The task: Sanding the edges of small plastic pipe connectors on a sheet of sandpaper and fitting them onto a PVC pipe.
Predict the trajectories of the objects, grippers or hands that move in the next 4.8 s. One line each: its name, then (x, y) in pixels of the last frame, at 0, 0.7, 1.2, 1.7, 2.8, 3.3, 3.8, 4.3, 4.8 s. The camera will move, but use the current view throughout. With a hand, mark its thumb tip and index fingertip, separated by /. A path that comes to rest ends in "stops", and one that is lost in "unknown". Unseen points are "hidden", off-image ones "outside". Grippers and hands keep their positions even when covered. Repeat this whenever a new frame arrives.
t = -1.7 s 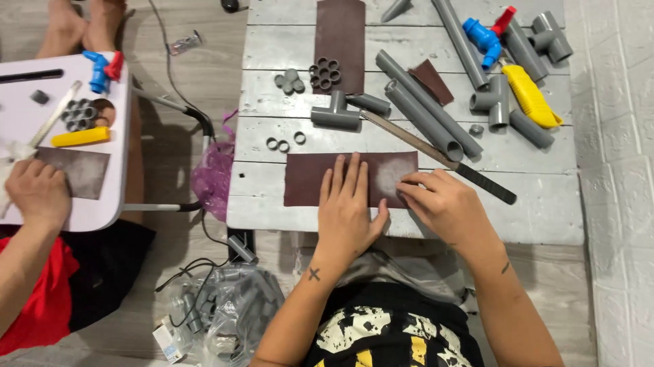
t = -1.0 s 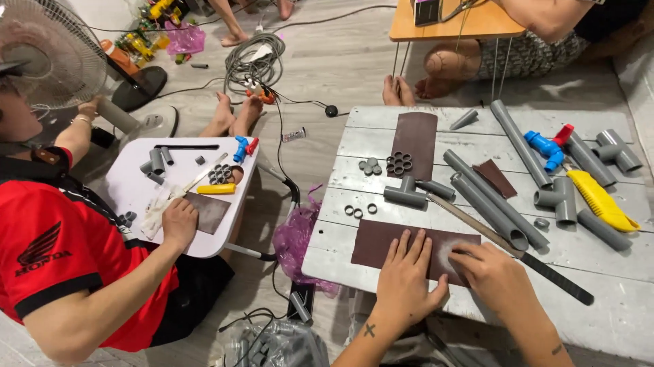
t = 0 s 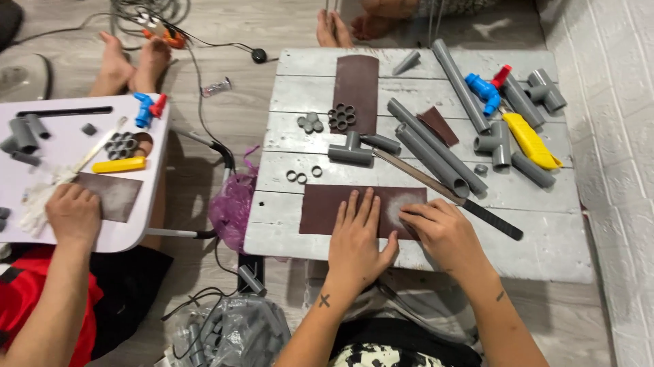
small grey plastic pipe ring: hidden hidden hidden hidden (330, 173) (300, 163) stops
left hand: (393, 235)/(377, 199) (392, 232)/(376, 197) (393, 231)/(377, 196) (394, 232)/(377, 197) (323, 204)/(323, 192) (304, 181)/(286, 165) (300, 180)/(291, 168) (301, 181)/(291, 169) (307, 184)/(297, 150)
right hand: (410, 220)/(401, 218) (417, 216)/(405, 213) (419, 216)/(409, 214) (422, 211)/(412, 207) (336, 174)/(326, 173) (313, 163)/(295, 159) (307, 164)/(300, 162) (307, 169)/(298, 162) (327, 175)/(320, 166)

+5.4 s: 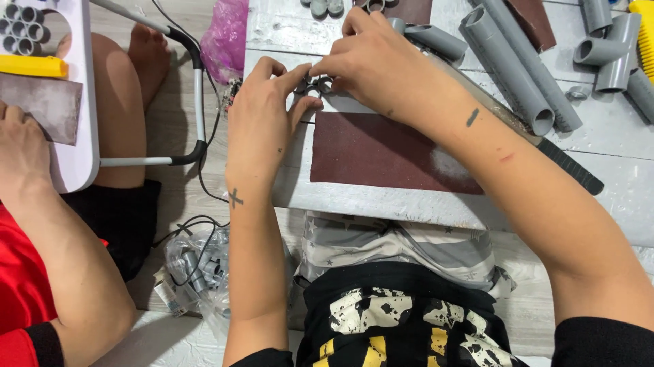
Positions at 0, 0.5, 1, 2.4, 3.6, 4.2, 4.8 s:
small grey plastic pipe ring: hidden hidden (314, 77) hidden (311, 80) (314, 80) (366, 68)
left hand: (316, 103)/(310, 66) (316, 106)/(308, 71) (315, 108)/(300, 68) (313, 108)/(299, 77) (312, 110)/(299, 77) (312, 110)/(299, 75) (312, 112)/(295, 61)
right hand: (336, 87)/(321, 74) (339, 94)/(320, 81) (317, 69)/(316, 67) (319, 67)/(320, 63) (318, 78)/(314, 69) (337, 68)/(315, 69) (370, 75)/(366, 63)

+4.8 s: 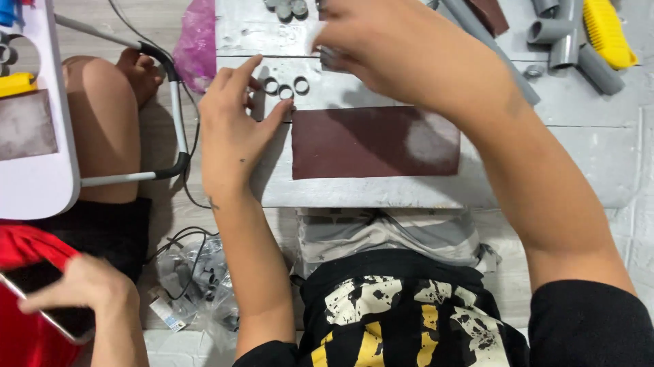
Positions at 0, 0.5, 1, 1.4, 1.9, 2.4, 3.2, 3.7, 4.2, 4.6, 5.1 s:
small grey plastic pipe ring: (329, 57) (443, 146) hidden hidden hidden hidden hidden hidden hidden hidden hidden
left hand: (286, 106)/(262, 58) (431, 171)/(413, 124) (433, 171)/(405, 119) (435, 171)/(406, 120) (434, 169)/(407, 118) (432, 169)/(409, 121) (436, 168)/(408, 121) stops
right hand: (334, 63)/(329, 52) (460, 157)/(452, 139) (463, 159)/(453, 146) (451, 156)/(433, 145) (449, 156)/(436, 148) (435, 153)/(426, 151) (457, 139)/(448, 134) (457, 134)/(443, 132) (453, 131)/(435, 130) (447, 158)/(433, 156) (469, 149)/(456, 145)

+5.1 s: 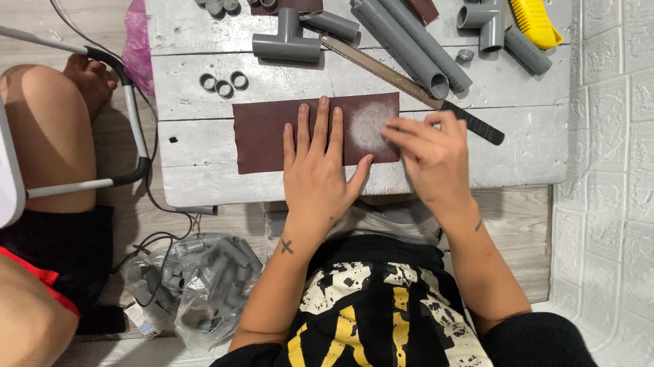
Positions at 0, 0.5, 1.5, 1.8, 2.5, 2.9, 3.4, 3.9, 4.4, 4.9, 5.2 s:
left hand: (370, 155)/(338, 110) (369, 153)/(338, 108) (366, 153)/(336, 107) (367, 152)/(337, 106) (369, 142)/(337, 96) (368, 143)/(336, 96) (368, 142)/(336, 94) (367, 144)/(336, 94) (362, 142)/(327, 94) stops
right hand: (391, 134)/(380, 131) (383, 117)/(374, 112) (367, 130)/(356, 129) (384, 117)/(372, 113) (389, 127)/(377, 124) (387, 126)/(374, 121) (387, 127)/(375, 120) (381, 120)/(371, 115) (380, 120)/(369, 106) (374, 128)/(367, 113) (371, 117)/(362, 104)

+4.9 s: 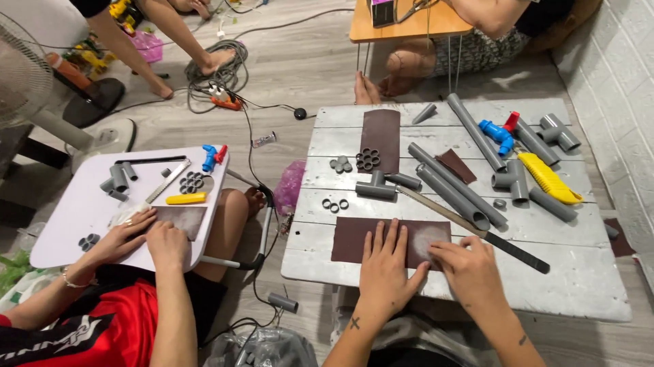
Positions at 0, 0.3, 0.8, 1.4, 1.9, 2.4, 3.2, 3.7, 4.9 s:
right hand: (438, 262)/(431, 249) (435, 252)/(427, 242) (437, 246)/(428, 240) (440, 243)/(431, 241) (438, 241)/(434, 236) (435, 238)/(428, 236) (439, 251)/(427, 239) (429, 253)/(420, 243) (422, 254)/(416, 243)

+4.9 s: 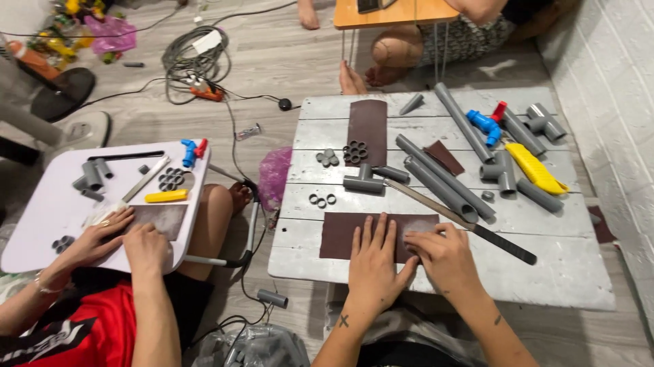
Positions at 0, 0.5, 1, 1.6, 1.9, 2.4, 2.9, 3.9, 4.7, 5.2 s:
right hand: (414, 249)/(407, 239) (409, 248)/(410, 231) (414, 243)/(406, 228) (417, 243)/(409, 226) (410, 239)/(414, 226) (407, 244)/(414, 226) (418, 246)/(409, 239) (422, 255)/(413, 239) (420, 252)/(417, 238) (422, 253)/(418, 241)

